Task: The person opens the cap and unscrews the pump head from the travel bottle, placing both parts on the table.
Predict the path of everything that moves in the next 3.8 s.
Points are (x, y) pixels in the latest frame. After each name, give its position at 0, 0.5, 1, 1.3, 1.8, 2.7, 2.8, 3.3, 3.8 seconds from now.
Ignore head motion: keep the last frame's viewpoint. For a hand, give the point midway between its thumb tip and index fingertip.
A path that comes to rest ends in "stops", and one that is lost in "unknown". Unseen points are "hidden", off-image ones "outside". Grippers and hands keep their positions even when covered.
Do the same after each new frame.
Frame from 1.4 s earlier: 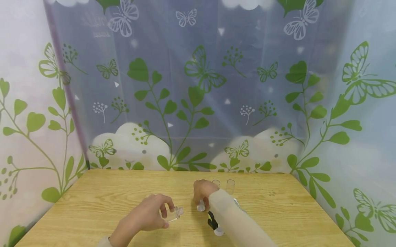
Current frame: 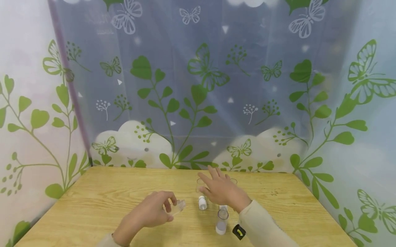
clear travel bottle body: (176, 208) (181, 209) (190, 210) (193, 213) (198, 215) (202, 217) stops
left hand: (176, 209) (182, 211) (193, 211) (197, 212) (201, 213) (205, 214) (205, 214) (204, 215) (199, 211)
right hand: (199, 178) (219, 172) (229, 174) (232, 176) (234, 176) unknown

